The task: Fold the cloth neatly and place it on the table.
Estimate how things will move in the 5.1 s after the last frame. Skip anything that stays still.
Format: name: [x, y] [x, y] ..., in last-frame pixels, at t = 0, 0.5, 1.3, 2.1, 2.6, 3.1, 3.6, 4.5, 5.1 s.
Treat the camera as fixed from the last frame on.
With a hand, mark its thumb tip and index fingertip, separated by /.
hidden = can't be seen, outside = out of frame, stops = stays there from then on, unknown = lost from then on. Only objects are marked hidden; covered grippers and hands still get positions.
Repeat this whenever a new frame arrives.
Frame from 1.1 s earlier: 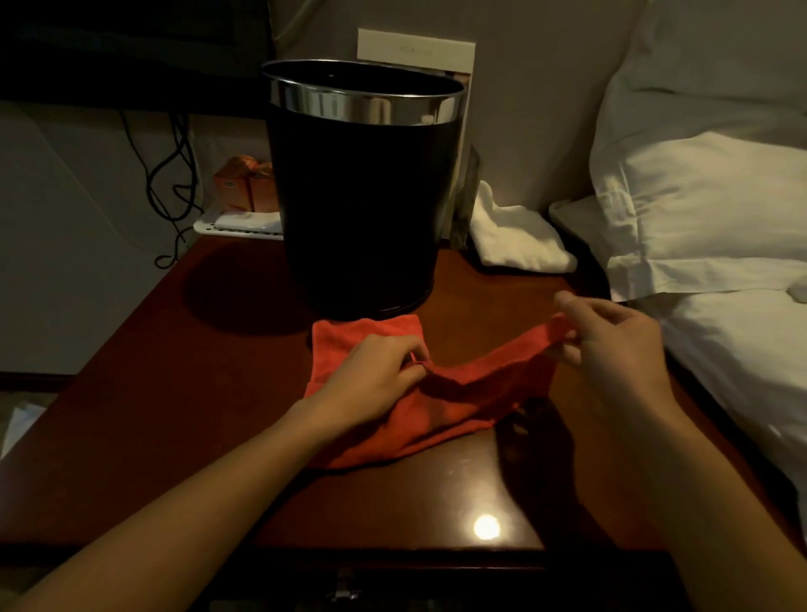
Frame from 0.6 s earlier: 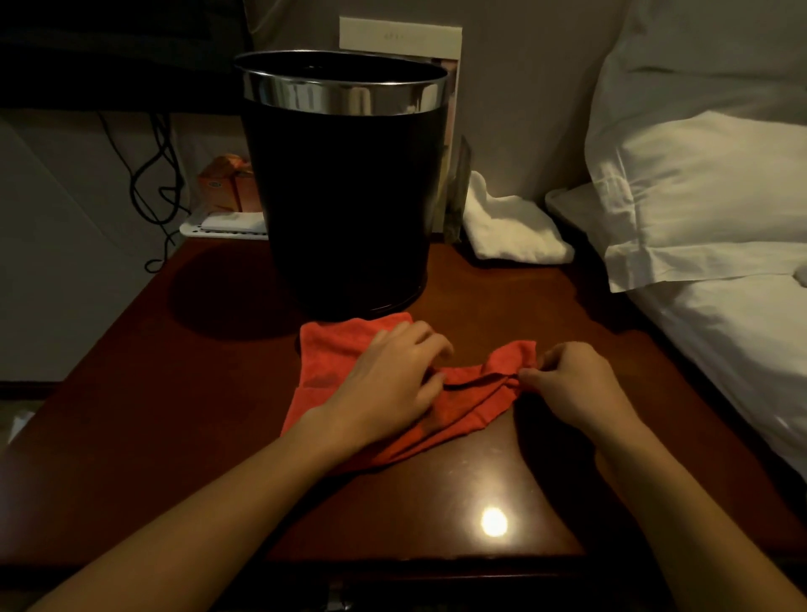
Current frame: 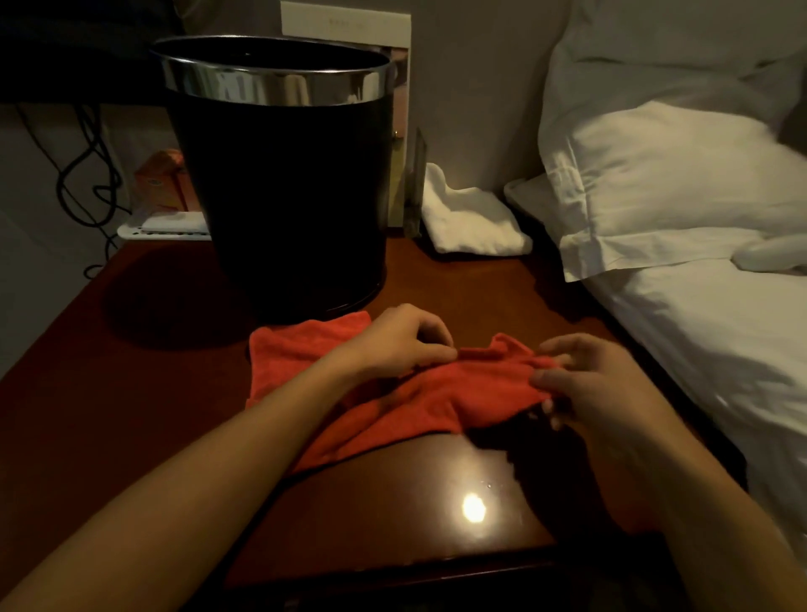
red cloth: [397, 397] [416, 393] [319, 401] [331, 405] [329, 391] [335, 434] [345, 418] [586, 364] [599, 346]
left hand: [455, 352]/[452, 350] [509, 364]/[504, 342] [333, 304]/[344, 311] [270, 368]/[259, 348] [274, 338]/[268, 321] [281, 399]/[274, 381] [289, 398]/[288, 363] [554, 313]/[556, 301] [582, 346]/[575, 333]
right hand: [530, 382]/[534, 364] [527, 408]/[551, 421] [322, 433]/[331, 435] [352, 353]/[373, 349] [373, 310]/[379, 304] [358, 374]/[369, 351] [375, 395]/[383, 379] [609, 380]/[614, 377] [595, 384]/[619, 361]

